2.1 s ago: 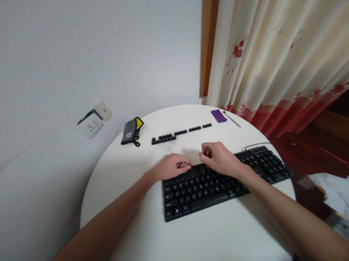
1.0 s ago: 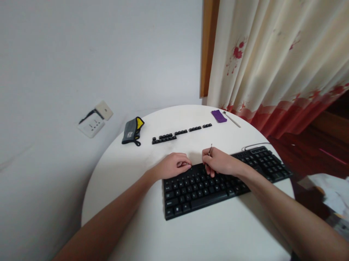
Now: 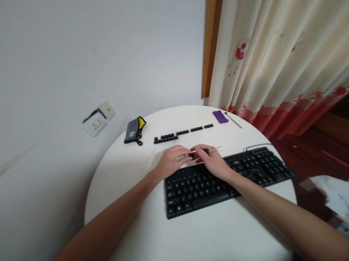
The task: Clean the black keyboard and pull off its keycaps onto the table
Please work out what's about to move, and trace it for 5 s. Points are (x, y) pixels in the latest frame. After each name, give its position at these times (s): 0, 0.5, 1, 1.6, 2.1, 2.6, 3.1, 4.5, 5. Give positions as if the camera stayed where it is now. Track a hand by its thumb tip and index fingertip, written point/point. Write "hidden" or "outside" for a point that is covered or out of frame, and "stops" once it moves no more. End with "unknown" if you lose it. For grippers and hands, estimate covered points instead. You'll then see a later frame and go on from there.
wire keycap puller: (206, 152) (207, 150) (208, 150) (210, 149) (208, 150) (204, 154) (205, 154) (187, 135) (185, 133)
black keycap: (192, 155) (192, 155) (192, 154) (191, 155) (189, 153) (190, 154) (190, 158) (182, 139) (181, 138)
left hand: (191, 159)/(193, 154) (191, 158)/(193, 154) (191, 158)/(193, 154) (190, 157)/(192, 154) (190, 156)/(190, 152) (191, 159)/(189, 154) (188, 161)/(188, 160) (179, 152)/(176, 162) (179, 152)/(175, 162)
right hand: (195, 147)/(191, 153) (196, 147)/(192, 152) (197, 147)/(193, 152) (200, 149)/(195, 155) (200, 150)/(194, 149) (193, 158)/(190, 153) (191, 160)/(192, 158) (184, 141)/(185, 139) (183, 140)/(184, 139)

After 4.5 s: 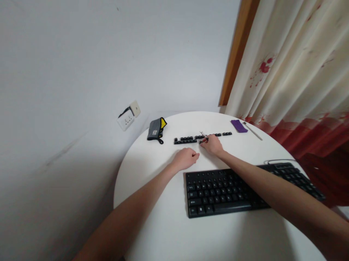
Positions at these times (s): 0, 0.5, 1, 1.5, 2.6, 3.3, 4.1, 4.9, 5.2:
wire keycap puller: (206, 138) (203, 137) (203, 137) (203, 137) (234, 129) (241, 156) (237, 165) (242, 154) (239, 158)
black keyboard: (251, 189) (251, 189) (251, 189) (251, 189) (251, 189) (251, 189) (251, 189) (251, 189) (237, 192)
black keycap: hidden hidden hidden hidden hidden (234, 175) hidden (229, 161) (224, 165)
left hand: (199, 154)/(194, 163) (199, 154)/(194, 163) (199, 155)/(194, 164) (199, 155)/(194, 163) (199, 155)/(193, 164) (199, 155)/(192, 163) (211, 166)/(206, 170) (210, 175)/(211, 174) (203, 174)/(205, 168)
right hand: (202, 144)/(203, 142) (201, 143)/(202, 142) (200, 142)/(202, 142) (200, 142)/(201, 142) (227, 125)/(219, 135) (235, 156)/(236, 163) (232, 167)/(236, 173) (233, 149)/(235, 156) (229, 152)/(231, 162)

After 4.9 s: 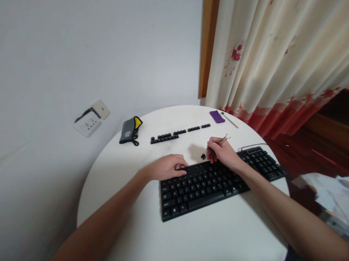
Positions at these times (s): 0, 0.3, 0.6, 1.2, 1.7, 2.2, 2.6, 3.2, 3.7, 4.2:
wire keycap puller: (215, 147) (211, 152) (206, 155) (206, 152) (208, 150) (205, 157) (206, 154) (193, 141) (188, 135) (185, 133)
black keyboard: (225, 182) (214, 185) stops
black keycap: (203, 157) (197, 161) (191, 162) (190, 158) (189, 156) (191, 157) (195, 154) (188, 144) (183, 138) (181, 136)
left hand: (186, 173)/(188, 171) (179, 174)/(182, 166) (194, 169)/(195, 162) (192, 161)/(194, 159) (191, 158)/(192, 156) (192, 159)/(191, 156) (185, 151)/(188, 157) (178, 153)/(174, 160) stops
right hand: (207, 144)/(209, 151) (201, 147)/(204, 157) (196, 153)/(198, 161) (197, 148)/(193, 156) (204, 146)/(196, 148) (194, 161)/(192, 157) (196, 157)/(196, 155) (191, 145)/(191, 144) (186, 140)/(188, 141) (184, 138)/(185, 138)

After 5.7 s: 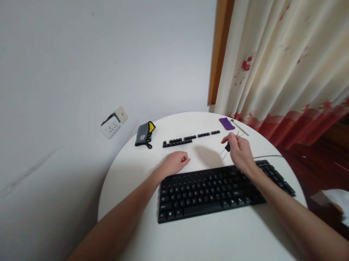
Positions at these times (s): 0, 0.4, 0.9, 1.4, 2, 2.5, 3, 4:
wire keycap puller: (228, 146) (217, 158) (216, 158) (217, 163) (217, 159) (218, 157) (216, 157) (209, 158)
black keycap: hidden (212, 175) hidden hidden (213, 175) (204, 163) (203, 159) (201, 157)
left hand: (189, 160)/(184, 164) (190, 159)/(185, 164) (190, 159)/(185, 164) (190, 159)/(185, 164) (190, 159)/(185, 164) (201, 162)/(203, 159) (202, 162)/(204, 159) (202, 161)/(201, 158)
right hand: (229, 133)/(222, 143) (211, 150)/(214, 161) (205, 159)/(215, 170) (209, 166)/(212, 172) (209, 163)/(213, 169) (207, 152)/(209, 163) (206, 152)/(201, 158) (204, 159)/(200, 157)

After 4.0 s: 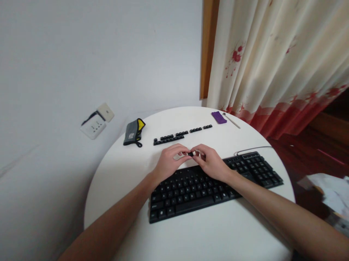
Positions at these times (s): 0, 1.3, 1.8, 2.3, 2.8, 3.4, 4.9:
wire keycap puller: (200, 154) (211, 146) (203, 139) (193, 132) (191, 132) (190, 132) (209, 161)
black keycap: (191, 154) (205, 151) (198, 144) (188, 137) stops
left hand: (192, 157)/(191, 154) (186, 158)/(186, 160) stops
right hand: (194, 156)/(191, 154) (207, 154)/(208, 152) (200, 147)/(202, 146) (190, 140)/(191, 139) (188, 139)/(189, 137) (189, 139)/(188, 137) (203, 160)/(207, 170)

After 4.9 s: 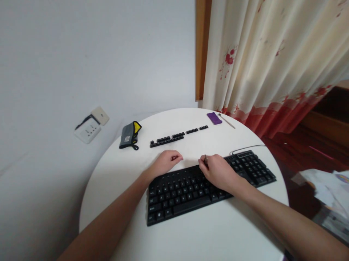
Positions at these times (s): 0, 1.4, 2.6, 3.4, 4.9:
wire keycap puller: (206, 161) (208, 155) (205, 157) (201, 136) (188, 138)
black keycap: hidden (193, 161) (194, 159) (194, 140) (185, 138)
left hand: (183, 158)/(183, 162) (191, 163)/(193, 161) (186, 159)/(188, 159) (176, 156)/(177, 159) (176, 157)/(178, 160)
right hand: (200, 160)/(203, 170) (198, 152)/(192, 157) (195, 162)/(195, 160) (196, 143)/(196, 140) (188, 139)/(183, 138)

